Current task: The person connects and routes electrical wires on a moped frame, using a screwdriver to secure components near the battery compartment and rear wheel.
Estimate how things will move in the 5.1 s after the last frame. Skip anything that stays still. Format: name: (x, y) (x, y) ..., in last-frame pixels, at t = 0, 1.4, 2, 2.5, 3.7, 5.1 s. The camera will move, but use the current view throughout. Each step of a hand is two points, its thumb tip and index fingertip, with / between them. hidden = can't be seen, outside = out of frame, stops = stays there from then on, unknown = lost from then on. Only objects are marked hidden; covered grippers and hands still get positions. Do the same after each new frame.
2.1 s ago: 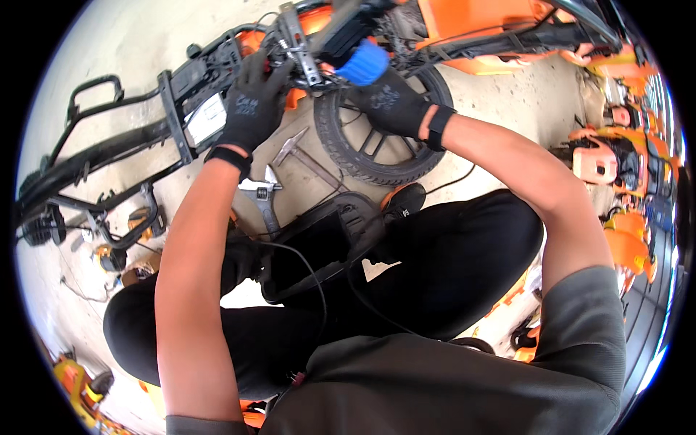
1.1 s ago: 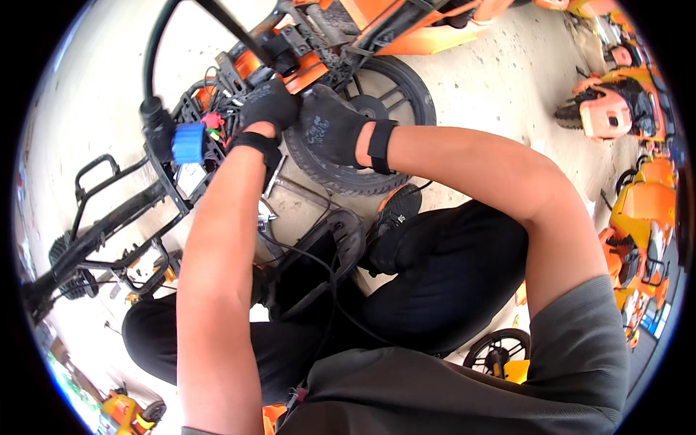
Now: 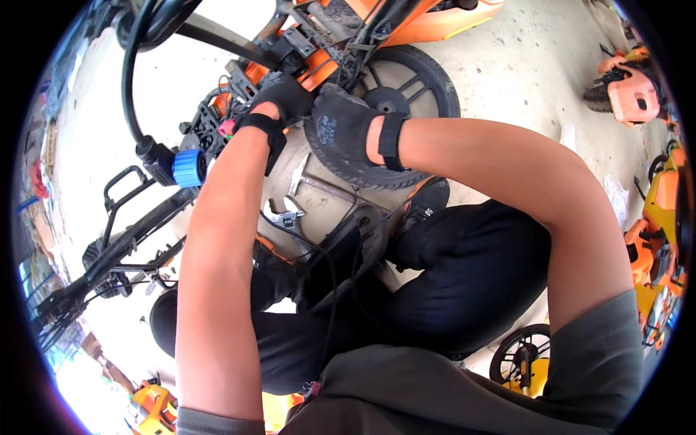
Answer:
left hand: (315, 87)/(296, 89) (325, 147)/(315, 118) (323, 142)/(311, 110) (317, 143)/(304, 108) (318, 160)/(314, 144) (364, 89)/(343, 64)
right hand: (334, 139)/(332, 131) (329, 91)/(320, 81) (331, 92)/(321, 91) (331, 85)/(325, 84) (344, 107)/(339, 99) (392, 66)/(399, 65)

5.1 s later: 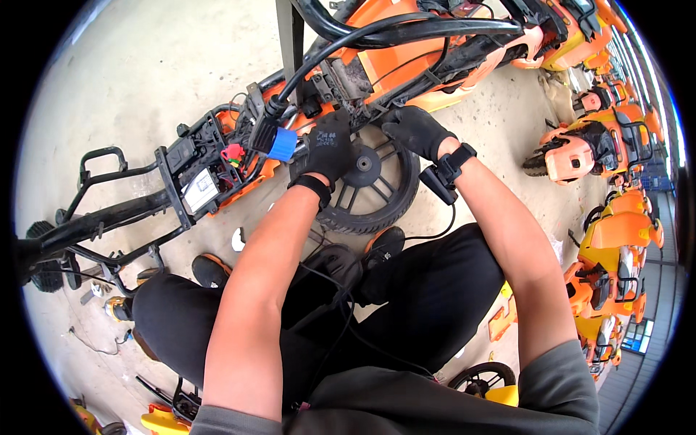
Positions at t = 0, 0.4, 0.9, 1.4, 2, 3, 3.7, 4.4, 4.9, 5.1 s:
thin black wire tie: (373, 114) (374, 113) (368, 115) (372, 119) (364, 118) (359, 118) (362, 116) (365, 114) (374, 109) (370, 108)
left hand: (356, 141)/(345, 116) (360, 131)/(353, 121) (354, 112)/(350, 106) (367, 134)/(365, 125) (357, 134)/(353, 105) (347, 131)/(342, 119) (350, 126)/(357, 107) (360, 124)/(358, 103) (369, 118)/(370, 100) (367, 120)/(367, 102)
right hand: (387, 126)/(389, 127) (386, 124)/(391, 133) (383, 128)/(385, 133) (381, 129)/(382, 133) (375, 127)/(370, 133) (371, 122)/(365, 129) (368, 123)/(376, 120) (380, 123)/(386, 119) (381, 113)/(390, 108) (374, 111)/(382, 108)

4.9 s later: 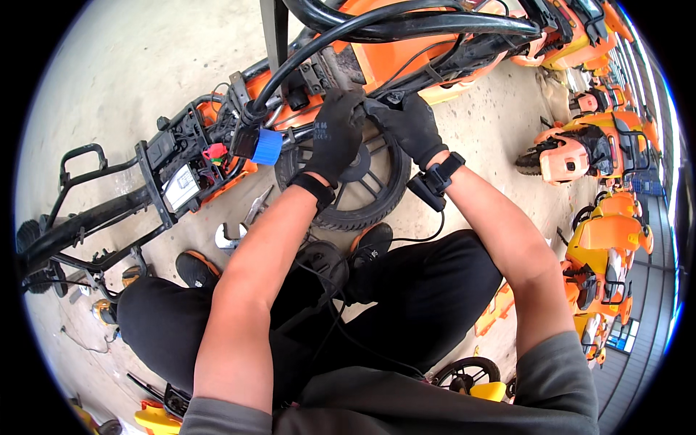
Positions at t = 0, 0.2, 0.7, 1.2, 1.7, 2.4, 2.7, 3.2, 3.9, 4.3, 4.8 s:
thin black wire tie: (363, 103) (360, 103) (378, 107) (422, 74) (420, 73) (418, 82) (408, 78) (406, 70) (406, 69) (406, 73) (410, 75)
left hand: (358, 114)/(360, 95) (355, 116)/(357, 96) (366, 96)/(362, 74) (405, 80)/(403, 64) (405, 68)/(403, 64) (409, 89)/(408, 70) (402, 96)/(402, 71) (400, 64)/(396, 56) (405, 66)/(406, 67) (406, 69)/(410, 70) (405, 77)/(406, 78)
right hand: (372, 109)/(380, 102) (363, 106)/(373, 103) (381, 118)/(389, 115) (447, 81)/(434, 85) (437, 80)/(427, 86) (425, 82)/(420, 88) (413, 79)/(406, 84) (406, 78)/(422, 78) (394, 82)/(408, 80) (406, 87)/(422, 84) (410, 87)/(419, 82)

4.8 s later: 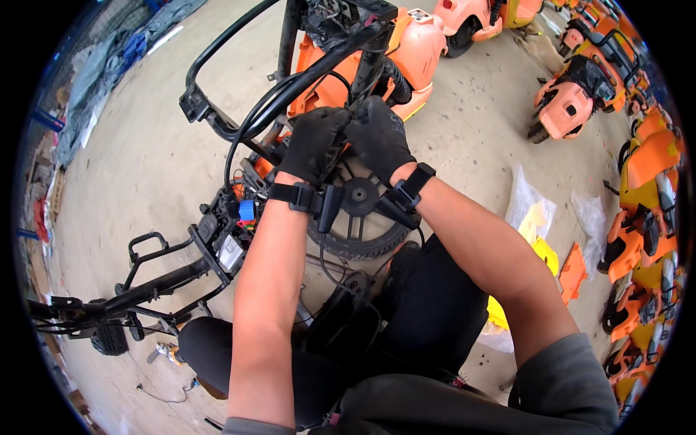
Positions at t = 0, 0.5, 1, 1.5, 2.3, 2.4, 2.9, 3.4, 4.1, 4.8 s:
left hand: (345, 117)/(350, 116) (345, 124)/(345, 119) (362, 131)/(359, 123) (362, 127)/(360, 122) (361, 126)/(347, 99) (357, 124)/(347, 99) (353, 113)/(350, 102) (353, 115)/(350, 106) (353, 123)/(342, 98) (349, 116)/(344, 110)
right hand: (351, 123)/(359, 114) (349, 122)/(363, 110) (359, 118)/(373, 108) (365, 116)/(372, 108) (366, 117)/(362, 113) (365, 118)/(362, 115) (358, 119)/(365, 115) (358, 114)/(370, 116) (361, 121)/(363, 127) (366, 111)/(370, 106)

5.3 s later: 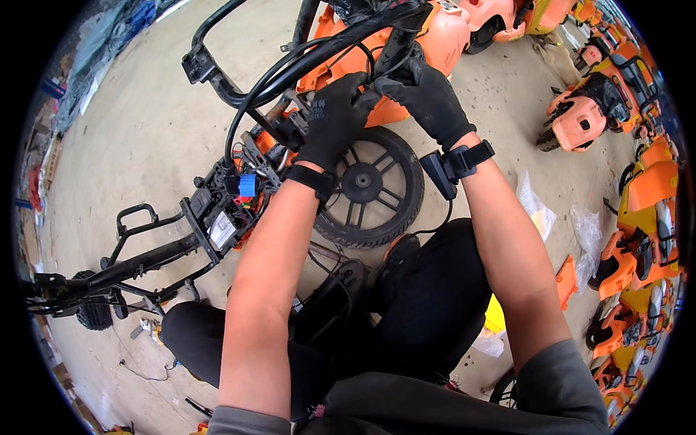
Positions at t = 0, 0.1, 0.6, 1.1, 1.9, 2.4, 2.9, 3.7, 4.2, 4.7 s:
black power cable with blue plug: (244, 185) (244, 185) (244, 185) (244, 185) (239, 202) (161, 34) hidden outside outside outside
left hand: (377, 96)/(367, 83) (377, 93)/(368, 83) (372, 91)/(368, 85) (371, 101)/(363, 91) (277, 189)/(266, 162) (203, 35)/(202, 12) outside (199, 137)/(199, 135) (247, 181)/(240, 181) (254, 184)/(246, 181)
right hand: (383, 84)/(386, 72) (380, 84)/(384, 74) (366, 80)/(385, 72) (360, 73)/(381, 70) (360, 68)/(374, 68) (376, 81)/(385, 81) (447, 22)/(465, 7) outside outside outside

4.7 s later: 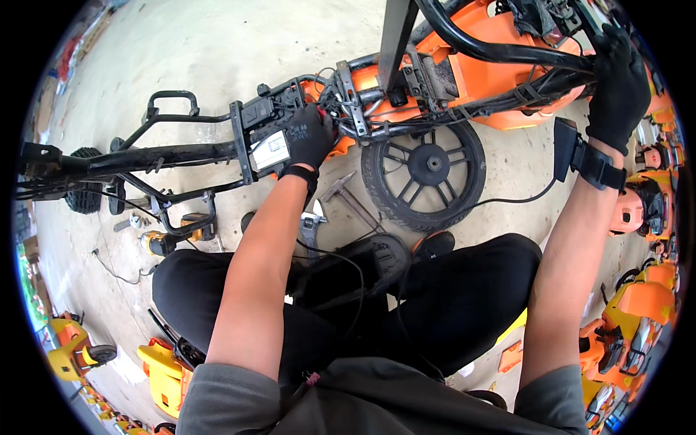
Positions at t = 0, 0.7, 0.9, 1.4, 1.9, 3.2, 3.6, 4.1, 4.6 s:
black power cable with blue plug: (595, 24) outside (608, 13) (527, 28) outside (593, 122) stops
left hand: (325, 117)/(318, 110) (336, 125)/(338, 116) (337, 124)/(340, 116) (336, 123)/(337, 117) (336, 125)/(334, 115) (332, 139)/(318, 110) (345, 141)/(328, 110) (336, 158)/(320, 127) (335, 155)/(316, 124)
right hand: (605, 49)/(608, 27) (599, 30)/(601, 29) (598, 33)/(603, 33) (583, 38)/(583, 32) (609, 40)/(602, 37) (525, 176)/(533, 143) (500, 166)/(508, 142) (483, 193)/(478, 169) (463, 182)/(447, 146)

